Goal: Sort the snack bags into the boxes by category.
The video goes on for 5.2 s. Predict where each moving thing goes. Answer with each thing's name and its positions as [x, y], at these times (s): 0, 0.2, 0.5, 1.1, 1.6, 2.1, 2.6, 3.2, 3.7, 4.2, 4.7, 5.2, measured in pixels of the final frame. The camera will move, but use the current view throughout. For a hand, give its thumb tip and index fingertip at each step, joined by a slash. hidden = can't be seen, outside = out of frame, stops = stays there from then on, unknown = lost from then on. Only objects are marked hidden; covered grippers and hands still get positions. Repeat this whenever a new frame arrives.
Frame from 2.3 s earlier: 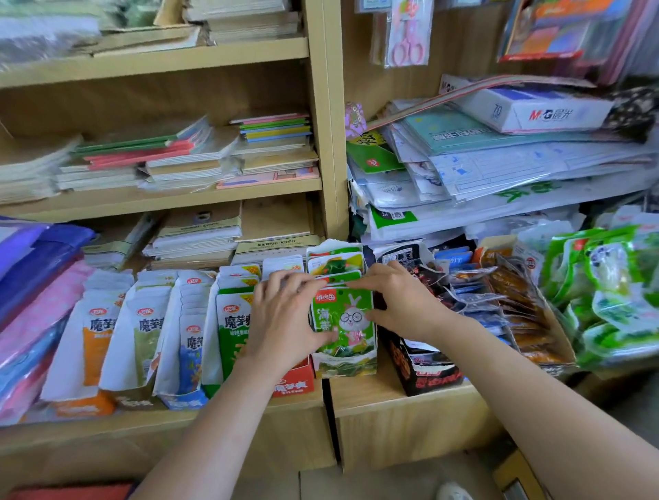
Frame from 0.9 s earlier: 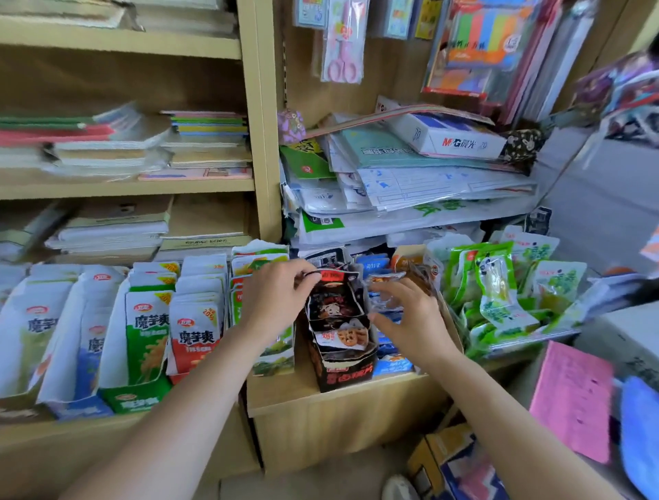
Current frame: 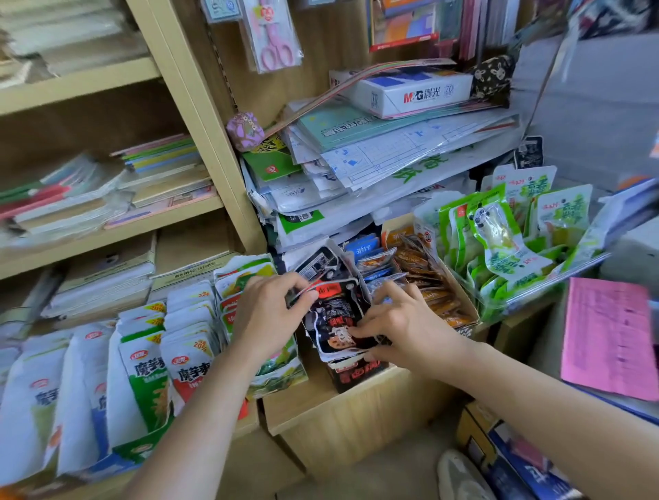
bunch of black lotus root snack bags: [337, 322] [339, 327] [340, 309] [330, 285] [335, 245] [380, 212] [389, 216] [390, 216] [391, 225] [401, 218] [397, 221] [385, 231]
left hand: [317, 289]/[309, 296] [292, 264]/[281, 272] [300, 260]/[299, 258] [312, 278]/[319, 269] [293, 281]/[296, 265] [333, 302]/[322, 274] [337, 300]/[329, 281] [304, 273]/[309, 264] [307, 281]/[295, 256] [319, 291]/[303, 257] [304, 277]/[303, 269] [305, 254]/[296, 242]
right hand: [364, 360]/[346, 331] [375, 357]/[366, 350] [386, 314]/[386, 311] [343, 288]/[331, 250] [354, 246]/[357, 243] [407, 217]/[407, 214] [413, 218]/[414, 213] [415, 218]/[416, 215] [419, 223]/[410, 218] [432, 220]/[426, 216] [425, 224]/[419, 218] [414, 229]/[411, 224]

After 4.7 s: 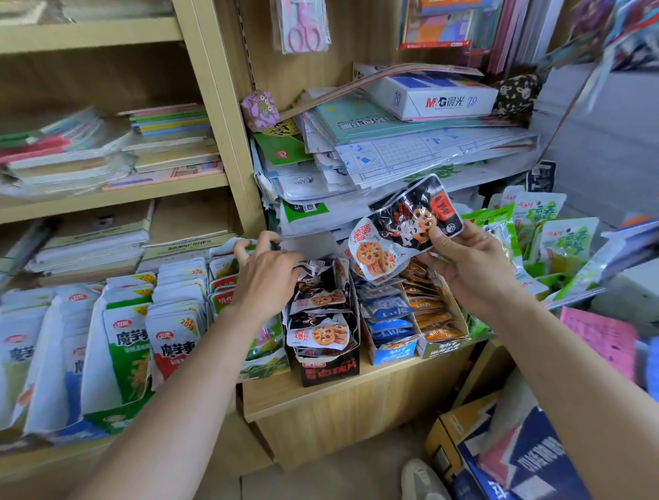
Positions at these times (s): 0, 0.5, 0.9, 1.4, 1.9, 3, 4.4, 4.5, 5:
black snack display box: [324, 343] [323, 342] [334, 377] [327, 372] stops
bunch of black lotus root snack bags: [404, 227] [384, 233] [342, 252] [296, 295] [292, 301] [291, 292] [267, 289] stops
black lotus root snack bag: hidden hidden hidden hidden hidden [401, 251] [310, 294] [310, 294] [307, 270]
left hand: [301, 269]/[301, 260] [305, 246]/[298, 233] [302, 259]/[298, 255] [286, 273]/[291, 248] [316, 300]/[296, 236] [305, 280]/[293, 258] [294, 284]/[290, 267] [293, 286]/[289, 268] [288, 269]/[293, 251]
right hand: [431, 234]/[426, 227] [420, 238]/[418, 232] [394, 244]/[389, 239] [356, 270]/[348, 266] [342, 287]/[340, 255] [424, 245]/[421, 233] [350, 334]/[335, 320] [350, 330]/[340, 326] [347, 290]/[346, 284]

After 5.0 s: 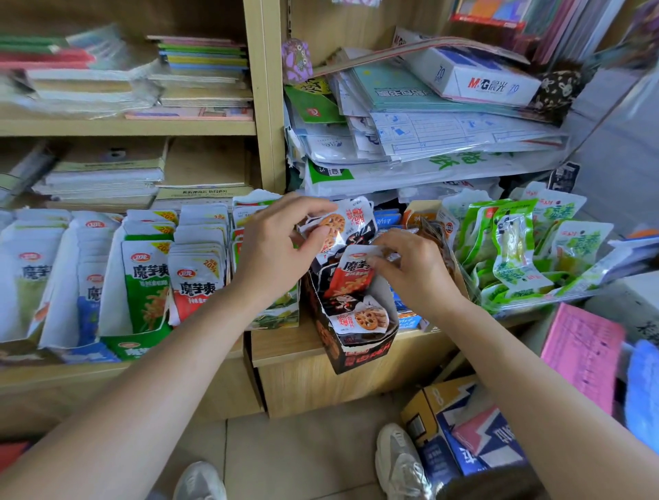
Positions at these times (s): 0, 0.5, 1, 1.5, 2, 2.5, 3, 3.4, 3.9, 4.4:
black lotus root snack bag: [340, 229] [340, 248] [344, 277] [357, 279] hidden hidden hidden hidden hidden hidden
black lotus root snack bag: hidden hidden hidden [357, 302] [354, 304] [342, 264] [344, 252] [343, 240] [334, 233] [343, 233]
black lotus root snack bag: hidden hidden hidden hidden hidden [349, 314] [348, 306] [357, 289] [351, 285] [345, 282]
left hand: [321, 225]/[329, 207] [336, 252]/[334, 241] [336, 284]/[332, 271] [353, 287]/[353, 274] [351, 280]/[351, 281] [329, 224]/[329, 227] [323, 210]/[322, 215] [329, 213]/[329, 215] [326, 221]/[328, 213] [347, 218]/[352, 214]
right hand: [371, 255]/[371, 250] [367, 264]/[372, 269] [368, 315]/[372, 291] [380, 298]/[374, 298] [382, 323]/[387, 305] [370, 321]/[359, 305] [363, 311]/[355, 305] [381, 272]/[378, 270] [366, 256]/[364, 251] [347, 264]/[368, 221]

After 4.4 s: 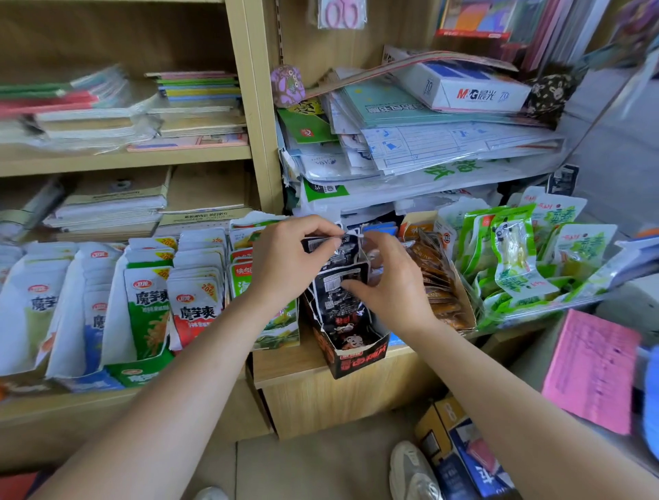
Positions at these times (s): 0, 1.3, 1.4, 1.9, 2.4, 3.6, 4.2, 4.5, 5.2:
black lotus root snack bag: [342, 299] [347, 318] [348, 316] hidden hidden hidden hidden hidden hidden
black lotus root snack bag: hidden [358, 358] [357, 356] [354, 304] [352, 301] [354, 313] hidden hidden hidden
black lotus root snack bag: hidden hidden hidden [353, 338] [351, 343] [358, 336] [351, 310] [353, 304] [352, 316]
left hand: [339, 236]/[344, 232] [346, 290]/[345, 282] [347, 292]/[345, 284] [341, 286]/[346, 272] [341, 287]/[332, 284] [336, 296]/[329, 298] [355, 310]/[344, 288] [348, 296]/[336, 292] [326, 296]/[334, 291]
right hand: [343, 281]/[362, 237] [380, 357]/[374, 347] [379, 354]/[377, 345] [369, 285]/[378, 280] [370, 385]/[363, 339] [377, 344]/[380, 341] [365, 292]/[373, 284] [367, 339]/[370, 319] [382, 322]/[367, 311]

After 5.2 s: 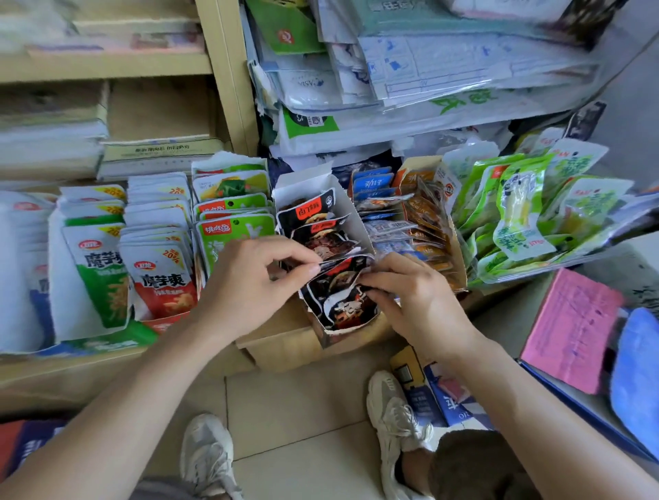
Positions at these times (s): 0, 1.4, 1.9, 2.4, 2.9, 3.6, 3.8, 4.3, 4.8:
black snack display box: [329, 276] [330, 300] [336, 302] stops
black lotus root snack bag: [342, 291] [329, 275] [342, 305] [341, 305] [325, 294] hidden hidden hidden hidden
small blue fish snack packet: hidden hidden hidden hidden hidden [403, 290] [398, 282] [400, 271] [416, 300]
left hand: [313, 266]/[322, 261] [322, 273]/[296, 213] [324, 284]/[333, 240] [316, 286]/[330, 261] [304, 283]/[325, 264] [337, 298]/[361, 250] [329, 291]/[350, 246] [379, 274]/[377, 248] [403, 286]/[398, 273]
right hand: [373, 289]/[357, 278] [318, 266]/[348, 200] [367, 322]/[360, 242] [372, 324]/[378, 266] [341, 364]/[330, 300] [418, 297]/[413, 275] [407, 283]/[406, 274] [408, 272]/[427, 276] [416, 318]/[414, 297]

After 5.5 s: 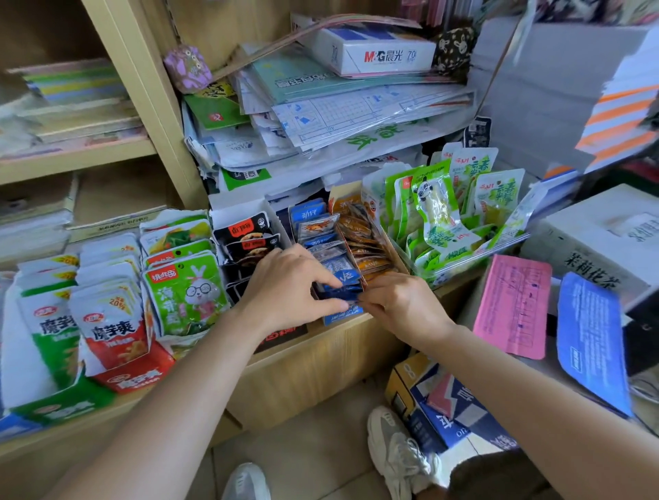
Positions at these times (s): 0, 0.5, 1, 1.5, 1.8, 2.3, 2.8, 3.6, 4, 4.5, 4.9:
small blue fish snack packet: [345, 295] [332, 289] [331, 276] [334, 269] [334, 284] [335, 281] [337, 298] hidden hidden hidden hidden
small blue fish snack packet: hidden [317, 228] [323, 231] [320, 226] [318, 223] [333, 254] [323, 255] [322, 245] [335, 239] [349, 249] [332, 274]
left hand: [350, 298]/[343, 279] [340, 282]/[336, 285] [322, 229]/[327, 210] [318, 219]/[321, 196] [325, 235]/[326, 203] [333, 263]/[322, 253] [322, 249]/[304, 247] [307, 233]/[287, 239] [318, 241]/[297, 256] [307, 250]/[300, 238] [302, 251]/[305, 256]
right hand: [361, 299]/[362, 305] [347, 301]/[338, 286] [346, 307]/[343, 287] [354, 284]/[349, 279] [349, 275]/[349, 264] [349, 271]/[350, 239] [357, 292]/[352, 291] [333, 262]/[346, 228] [352, 233]/[354, 218] [381, 244]/[383, 244] [363, 279]/[350, 275]

